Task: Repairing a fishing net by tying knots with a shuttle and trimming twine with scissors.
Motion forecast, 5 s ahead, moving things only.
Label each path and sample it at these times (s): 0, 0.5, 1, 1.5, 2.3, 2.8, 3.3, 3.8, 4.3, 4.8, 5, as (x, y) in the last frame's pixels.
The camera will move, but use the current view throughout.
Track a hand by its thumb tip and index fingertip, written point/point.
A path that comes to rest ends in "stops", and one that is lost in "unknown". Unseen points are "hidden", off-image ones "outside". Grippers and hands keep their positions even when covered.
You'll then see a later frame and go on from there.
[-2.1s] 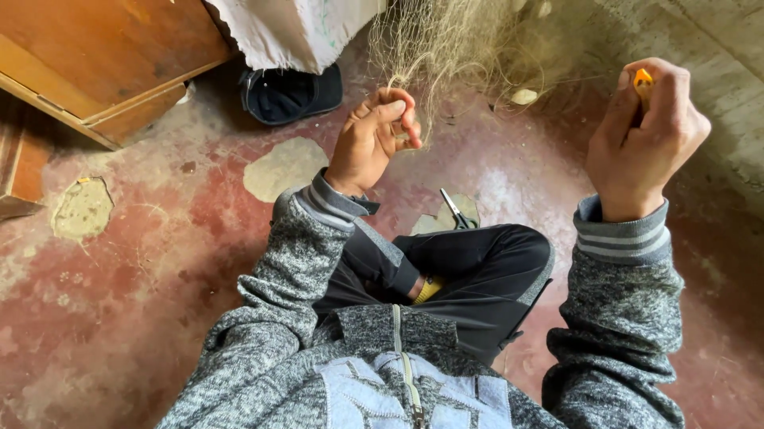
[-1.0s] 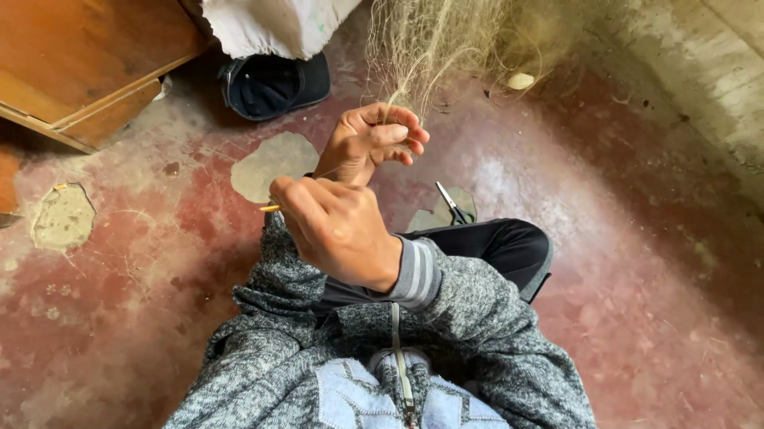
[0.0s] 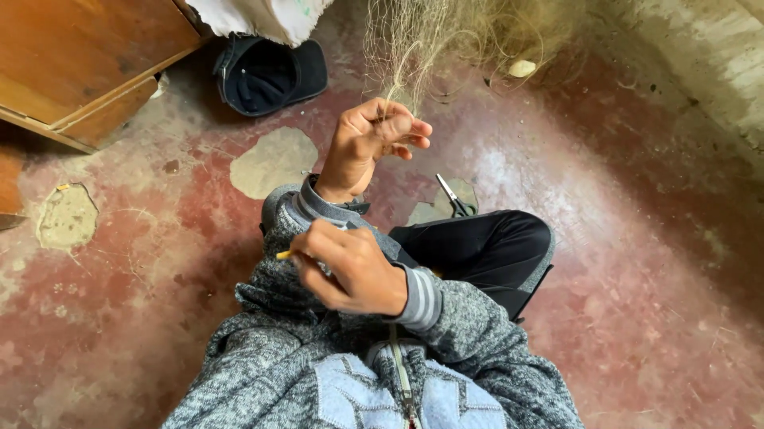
yellow netting shuttle: (285, 254) (298, 263) (292, 248) (447, 147) (422, 128) (423, 125) (430, 130) (429, 136) (456, 147) (552, 181) (505, 177)
pale fishing net: (415, 42) (423, 45) (418, 43) (419, 49) (421, 49) (426, 48) (429, 48) (435, 41) (433, 38) (401, 40) (400, 39)
left hand: (405, 118)/(410, 120) (413, 126)/(417, 127) (408, 127)/(410, 128) (403, 122)/(410, 127) (417, 141)/(408, 130) (433, 140)/(424, 139) (411, 119)/(413, 129) (416, 123)/(417, 129) (414, 124)/(416, 133) (365, 121)/(367, 132) (367, 124)/(374, 118)
right hand: (297, 262)/(290, 253) (316, 260)/(310, 261) (310, 251)/(313, 250) (455, 155)/(444, 147) (429, 130)/(423, 128) (437, 136)/(430, 123) (440, 133)/(434, 130) (441, 137)/(439, 123) (460, 147)/(460, 142) (533, 185)/(542, 185) (495, 180)/(502, 176)

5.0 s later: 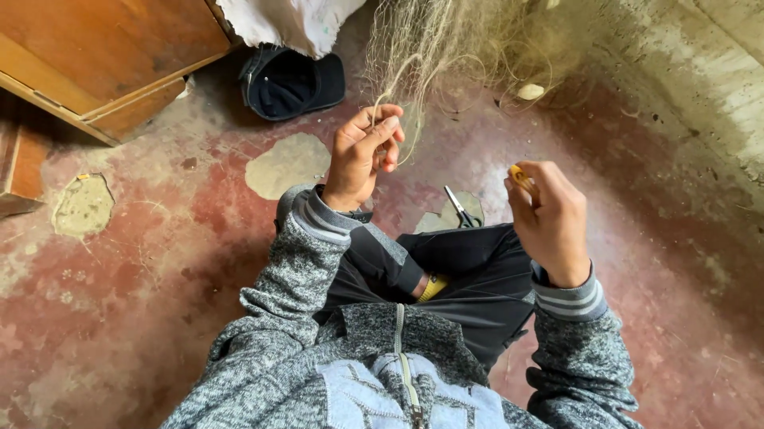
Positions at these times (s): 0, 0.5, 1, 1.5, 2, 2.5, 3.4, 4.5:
yellow netting shuttle: (521, 178) (538, 136) (551, 163) (596, 88) (561, 56) (456, 118) (447, 140) (449, 149)
pale fishing net: (430, 45) (417, 45) (401, 49) (396, 44) (394, 39) (403, 37) (409, 47) (403, 60)
left hand: (393, 121)/(399, 117) (381, 113)/(384, 123) (366, 108)/(375, 121) (365, 112)/(369, 126) (353, 115)/(359, 131) (349, 112)/(359, 121) (350, 118)/(352, 127) (352, 135)/(358, 142)
right hand: (510, 180)/(518, 177) (523, 135)/(528, 139) (526, 159)/(531, 161) (578, 70)/(573, 79) (547, 37)/(542, 52) (433, 118)/(427, 101) (424, 142)/(420, 144) (426, 149)/(423, 153)

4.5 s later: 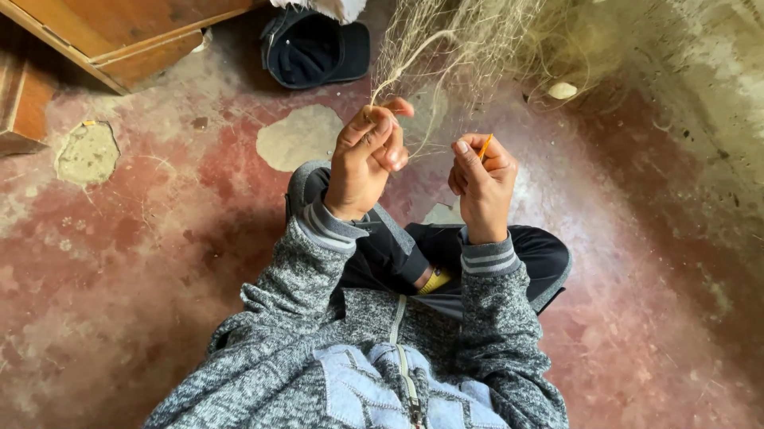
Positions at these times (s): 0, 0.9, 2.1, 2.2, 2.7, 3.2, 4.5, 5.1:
yellow netting shuttle: (485, 148) (530, 151) (473, 104) (475, 104) (470, 108) (484, 100) (470, 114) (474, 112)
pale fishing net: (456, 45) (457, 55) (453, 20) (460, 14) (460, 13) (471, 18) (484, 5) (490, 5)
left hand: (387, 121)/(392, 129) (412, 130)/(419, 128) (376, 108)/(384, 106) (378, 104)/(385, 105) (382, 108)/(385, 116) (408, 98)/(399, 98) (428, 66)/(433, 73) (427, 70)/(427, 86)
right hand: (460, 144)/(455, 148) (521, 155)/(518, 147) (486, 101)/(480, 101) (491, 101)/(483, 102) (484, 109)/(479, 112) (499, 101)/(493, 104) (478, 114)/(476, 115) (484, 117)/(482, 117)

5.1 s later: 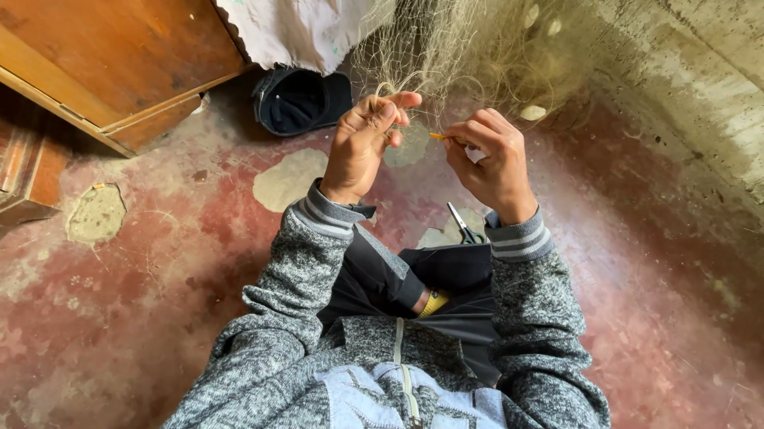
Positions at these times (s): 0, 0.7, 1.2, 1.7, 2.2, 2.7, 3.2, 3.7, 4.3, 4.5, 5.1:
yellow netting shuttle: (438, 136) (453, 127) (439, 152) (429, 174) (432, 183) (451, 184) (432, 198) (426, 202) (414, 203) (415, 199) (512, 175)
pale fishing net: (437, 48) (447, 49) (450, 53) (447, 57) (458, 59) (463, 57) (460, 58) (460, 61) (461, 64) (462, 61) (426, 54)
left hand: (393, 104)/(394, 118) (403, 117)/(405, 131) (394, 112)/(399, 125) (390, 108)/(395, 124) (389, 112)/(392, 127) (395, 109)/(393, 126) (384, 107)/(385, 130) (389, 105)/(390, 139) (428, 114)/(422, 143) (413, 103)/(410, 137) (383, 127)/(383, 165)
right hand: (447, 139)/(446, 139) (468, 135)/(460, 132) (445, 147)/(440, 144) (433, 174)/(428, 172) (434, 181)/(432, 183) (454, 184)/(448, 183) (436, 199)/(431, 197) (429, 205)/(425, 202) (417, 205)/(414, 206) (418, 200)/(414, 201) (517, 182)/(511, 177)

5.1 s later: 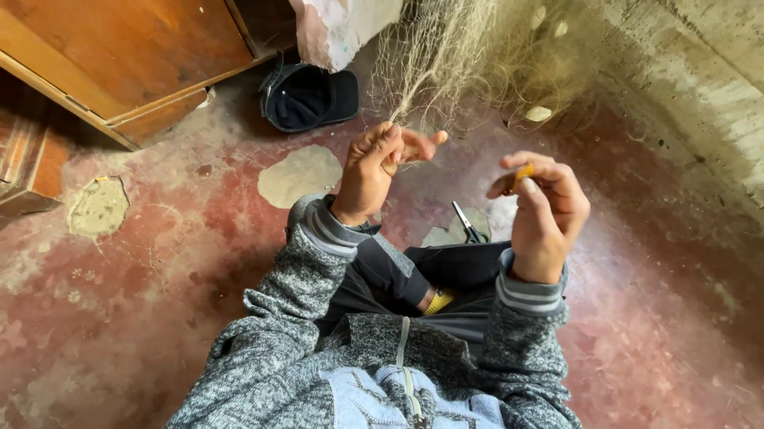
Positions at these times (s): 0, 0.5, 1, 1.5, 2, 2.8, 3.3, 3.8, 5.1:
yellow netting shuttle: (522, 175) (534, 145) (547, 129) (594, 117) (608, 124) (648, 132) (444, 125) (408, 129) (259, 360)
pale fishing net: (439, 52) (428, 54) (420, 55) (420, 59) (419, 60) (415, 61) (420, 57) (417, 50) (425, 53)
left hand: (394, 124)/(393, 163) (386, 137)/(388, 177) (364, 128)/(360, 171) (364, 128)/(358, 172) (357, 129)/(356, 169) (347, 129)/(347, 167) (364, 132)/(358, 173) (383, 139)/(373, 181) (394, 149)/(394, 164)
right hand: (527, 182)/(521, 176) (542, 153)/(541, 146) (539, 136)/(539, 126) (594, 121)/(596, 107) (619, 126)/(618, 120) (659, 134)/(659, 126) (457, 135)/(439, 120) (428, 127)/(417, 123) (285, 354)/(236, 353)

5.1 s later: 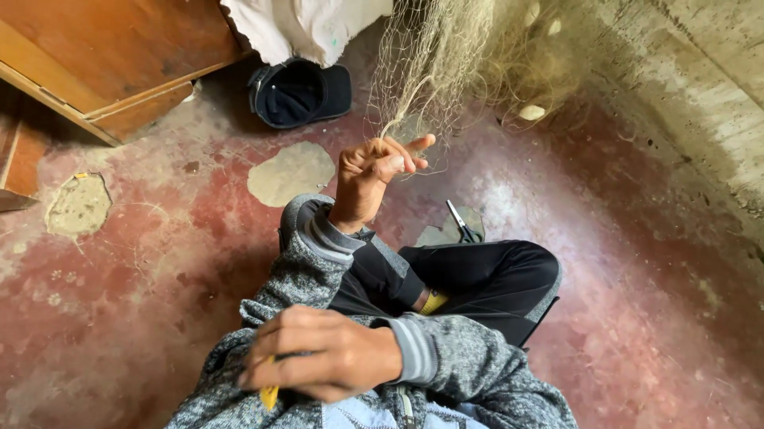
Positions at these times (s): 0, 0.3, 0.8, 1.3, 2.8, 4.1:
yellow netting shuttle: (270, 387) (436, 196) (438, 147) (458, 179) (408, 191) (469, 248)
pale fishing net: (436, 60) (427, 57) (436, 57) (451, 52) (469, 66) (475, 61)
left hand: (401, 158)/(402, 173) (384, 138)/(395, 152) (400, 147)/(410, 164) (401, 141)/(410, 165) (434, 109)/(425, 100) (398, 110)/(394, 114)
right hand: (298, 381)/(245, 379) (439, 214)/(419, 200) (444, 157)/(447, 139) (464, 182)/(446, 179) (413, 194)/(411, 190) (468, 249)/(458, 240)

